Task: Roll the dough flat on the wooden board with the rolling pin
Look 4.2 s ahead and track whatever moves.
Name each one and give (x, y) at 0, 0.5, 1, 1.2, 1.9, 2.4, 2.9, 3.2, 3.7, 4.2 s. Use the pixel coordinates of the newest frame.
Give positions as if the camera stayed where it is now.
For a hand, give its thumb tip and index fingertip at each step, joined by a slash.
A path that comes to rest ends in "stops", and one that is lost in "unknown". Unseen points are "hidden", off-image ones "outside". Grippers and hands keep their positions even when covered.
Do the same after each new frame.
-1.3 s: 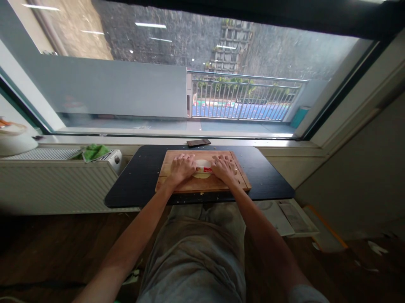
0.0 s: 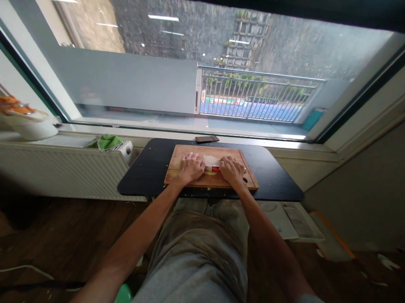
left hand: (204, 161)/(204, 159) (204, 159)/(203, 156) (204, 158)/(202, 160) (204, 158)/(201, 161) (200, 171)/(207, 162) stops
right hand: (223, 160)/(221, 162) (222, 160)/(220, 161) (211, 173)/(213, 161) (209, 172)/(210, 161) (211, 173)/(209, 162) stops

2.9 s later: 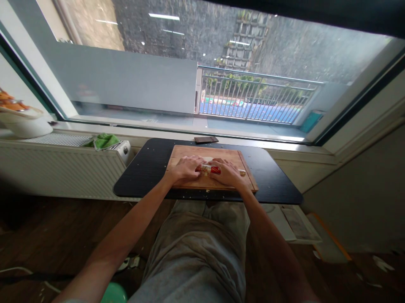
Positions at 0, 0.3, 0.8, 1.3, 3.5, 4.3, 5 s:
left hand: (200, 172)/(207, 164) (201, 173)/(206, 164) (201, 173)/(206, 164) (200, 173)/(205, 164) (201, 168)/(199, 164) (206, 156)/(204, 149) (202, 173)/(208, 164)
right hand: (209, 174)/(208, 163) (208, 173)/(207, 163) (208, 173)/(207, 163) (208, 173)/(205, 163) (227, 172)/(224, 162) (225, 161)/(223, 155) (211, 175)/(211, 162)

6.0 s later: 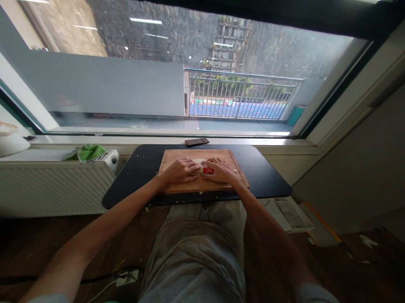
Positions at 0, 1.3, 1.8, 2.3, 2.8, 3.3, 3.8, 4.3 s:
left hand: (197, 176)/(200, 169) (197, 173)/(199, 170) (196, 174)/(198, 167) (193, 171)/(199, 166) (195, 172)/(196, 166) (195, 164)/(195, 158) (191, 163)/(193, 153) (190, 167)/(193, 157)
right hand: (201, 175)/(201, 163) (200, 175)/(202, 162) (200, 175)/(201, 163) (200, 175)/(200, 164) (200, 175)/(199, 164) (211, 164)/(210, 159) (214, 168)/(210, 159) (212, 172)/(210, 159)

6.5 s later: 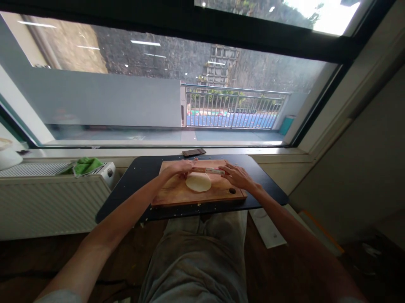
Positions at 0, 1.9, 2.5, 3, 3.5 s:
right hand: (222, 175)/(218, 168) (212, 173)/(210, 172) (217, 168)/(213, 166) (216, 161)/(213, 161) (216, 165)/(213, 163)

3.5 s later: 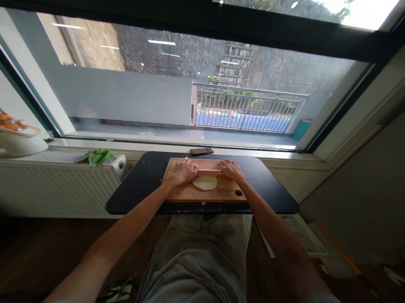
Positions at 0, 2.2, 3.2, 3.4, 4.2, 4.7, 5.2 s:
right hand: (223, 165)/(220, 163) (221, 168)/(219, 165) (223, 158)/(222, 161) (222, 159)/(221, 164) (220, 172)/(220, 177) (217, 170)/(219, 174) (216, 164)/(218, 170)

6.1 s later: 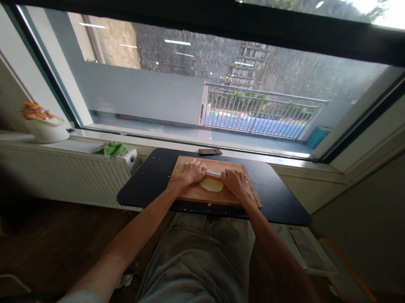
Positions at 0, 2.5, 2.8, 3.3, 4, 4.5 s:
left hand: (204, 167)/(202, 170) (204, 164)/(203, 163) (203, 162)/(202, 161) (203, 161)/(202, 163) stops

